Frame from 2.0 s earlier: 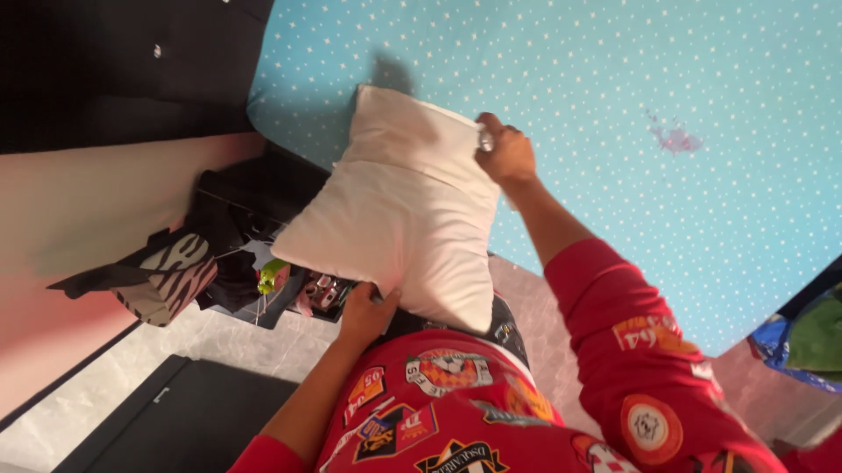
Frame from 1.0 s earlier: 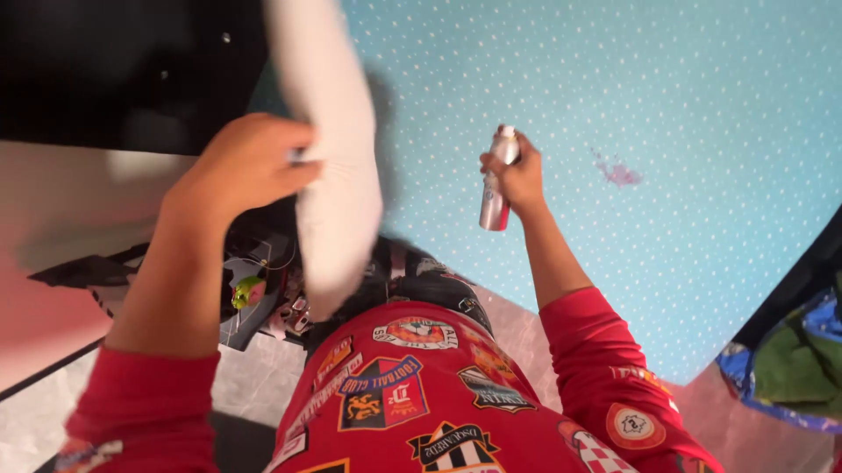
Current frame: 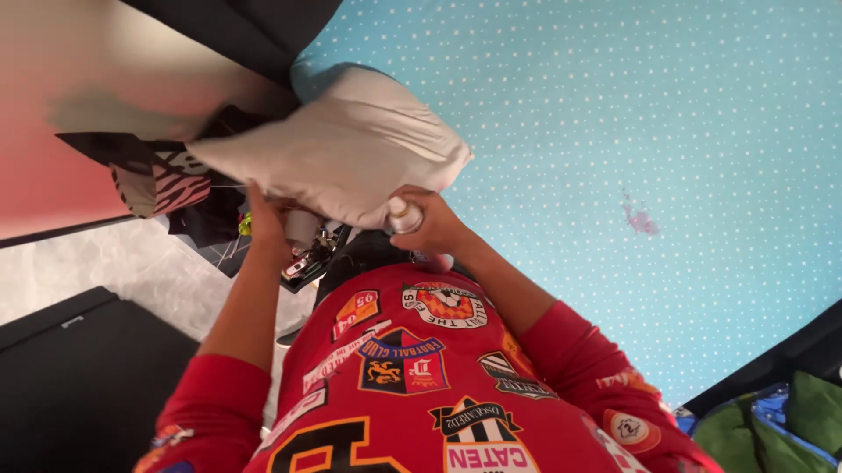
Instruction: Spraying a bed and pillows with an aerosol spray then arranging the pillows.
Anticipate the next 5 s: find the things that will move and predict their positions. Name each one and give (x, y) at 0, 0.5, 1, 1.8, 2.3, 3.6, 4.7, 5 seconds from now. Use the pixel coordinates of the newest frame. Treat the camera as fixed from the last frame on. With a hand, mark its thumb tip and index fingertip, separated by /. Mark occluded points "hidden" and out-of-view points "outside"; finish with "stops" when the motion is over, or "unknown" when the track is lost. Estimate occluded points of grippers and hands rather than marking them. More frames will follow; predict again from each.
plain white pillow: (345, 151) (347, 161) (350, 161) (367, 171) (374, 174) (389, 163) (425, 78) (420, 75)
silver aerosol spray can: (416, 230) (434, 192) (488, 198) (465, 123) (467, 118) (494, 232) (503, 168) (480, 167)
white spray can cap: (301, 227) hidden hidden hidden hidden (382, 233) (338, 212) (333, 209)
left hand: (288, 181)/(297, 194) (328, 204)/(316, 213) (340, 210)/(327, 223) (355, 223)/(344, 231) (364, 231)/(348, 245) (393, 194)/(399, 201) (366, 151)/(365, 142) (343, 182)/(335, 194)
right hand: (395, 241)/(389, 215) (421, 167)/(440, 129) (450, 193)/(435, 162) (440, 109)/(443, 78) (458, 113)/(454, 87) (500, 198)/(480, 191) (495, 140)/(500, 124) (484, 147)/(497, 139)

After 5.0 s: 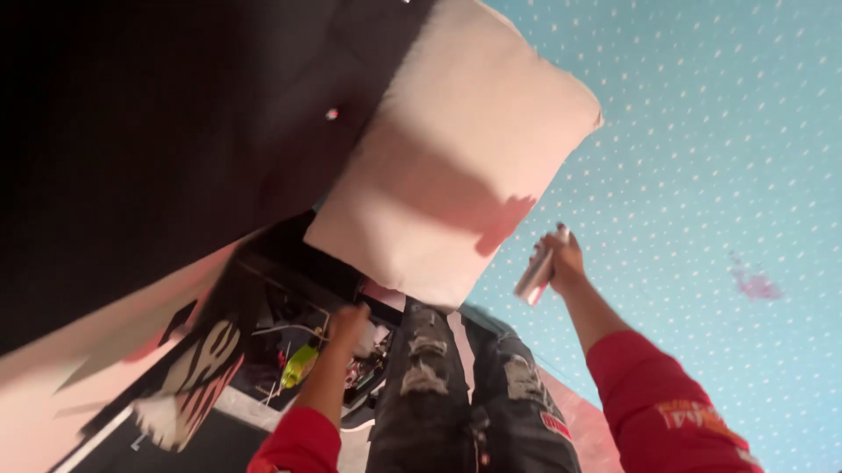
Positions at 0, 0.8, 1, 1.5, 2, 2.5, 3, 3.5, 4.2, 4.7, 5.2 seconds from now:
plain white pillow: (447, 158) (461, 144) (453, 144) (444, 151) (436, 156) (452, 134) (452, 134) (452, 134) hidden hidden hidden
silver aerosol spray can: (541, 268) (558, 171) (550, 155) (465, 297) (489, 308) (579, 366) outside outside outside outside outside
white spray can cap: (364, 339) (340, 254) (342, 237) (337, 258) (314, 245) (445, 365) outside outside outside outside hidden
left hand: (371, 304)/(365, 315) (323, 228)/(306, 221) (321, 218)/(309, 219) (330, 226)/(333, 228) (304, 208)/(290, 218) (452, 343)/(455, 334) outside outside outside outside outside
right hand: (544, 244)/(558, 225) (586, 148)/(580, 135) (565, 123)/(562, 107) (448, 279)/(444, 260) (465, 287)/(462, 270) (566, 340)/(571, 325) outside outside outside outside outside

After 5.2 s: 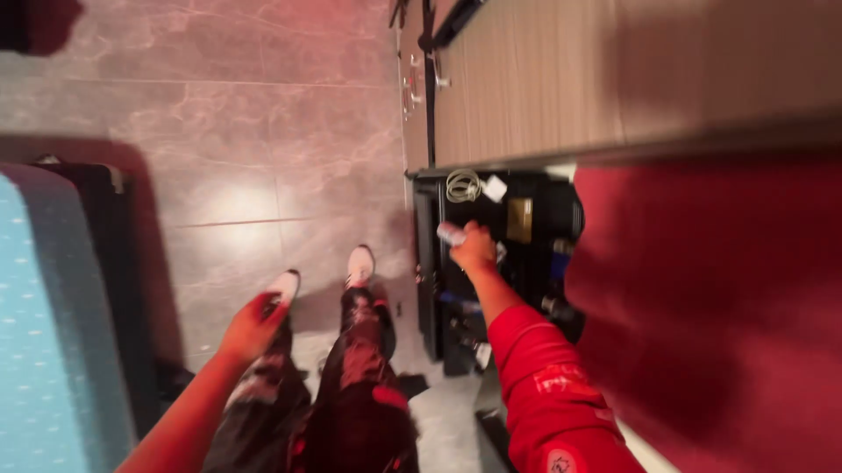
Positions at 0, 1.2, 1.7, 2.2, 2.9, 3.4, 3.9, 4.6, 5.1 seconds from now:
left hand: (285, 305)/(277, 293) (92, 292)/(79, 282) outside outside outside outside unknown
right hand: (459, 243)/(471, 229) (228, 210)/(237, 185) outside outside outside unknown

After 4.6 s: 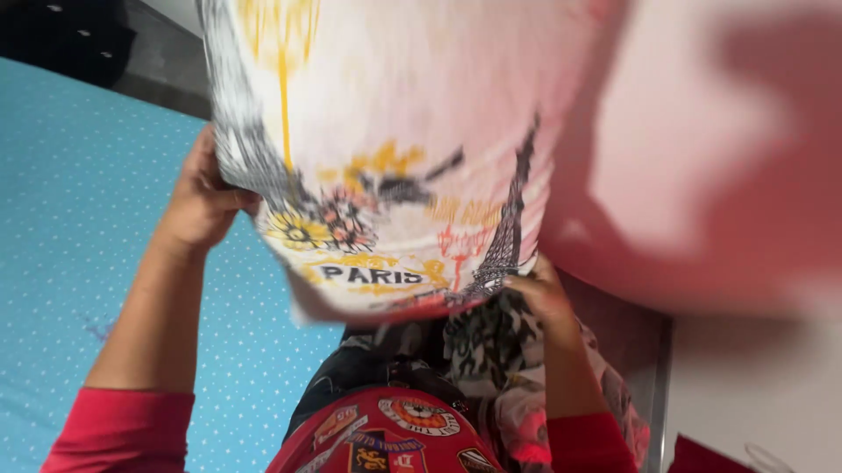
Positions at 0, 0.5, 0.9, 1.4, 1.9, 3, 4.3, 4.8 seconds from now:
Paris print pillow: (401, 151) (452, 227) (405, 138) (320, 35) (297, 35) (148, 24) outside outside
left hand: (263, 194)/(246, 123) (330, 222)/(329, 193) (285, 157)/(286, 148) (234, 107)/(229, 104) (331, 59)/(327, 54) (197, 108)/(174, 103) outside outside
right hand: (507, 278)/(504, 250) (540, 211)/(519, 202) (504, 103)/(493, 102) outside outside/(265, 1) outside outside outside

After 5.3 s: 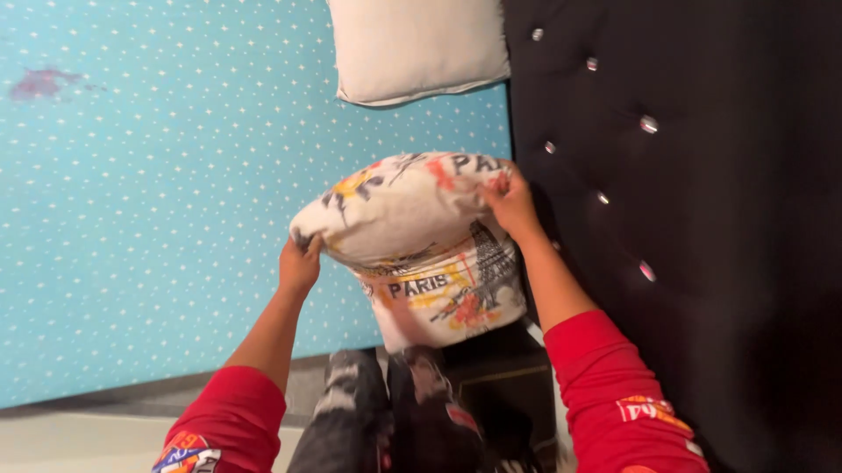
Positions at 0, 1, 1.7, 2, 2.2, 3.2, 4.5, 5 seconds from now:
Paris print pillow: (414, 243) (434, 216) (429, 206) (436, 203) stops
left hand: (322, 237)/(310, 226) (368, 214)/(361, 210) (396, 323)/(381, 310) (372, 334)/(360, 314) (338, 345)/(325, 326) outside outside outside

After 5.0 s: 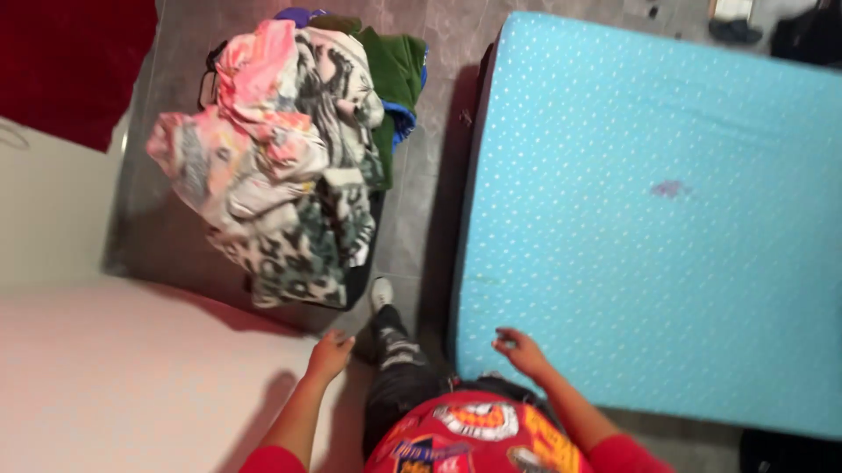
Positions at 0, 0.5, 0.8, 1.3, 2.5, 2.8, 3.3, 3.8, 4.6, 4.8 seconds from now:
left hand: (356, 336)/(344, 329) (349, 268)/(341, 258) (354, 196)/(343, 184) (376, 82)/(361, 81) outside outside outside outside outside outside
right hand: (493, 339)/(497, 328) (472, 297)/(477, 292) (488, 237)/(493, 239) (528, 61)/(528, 70) outside outside outside outside outside outside

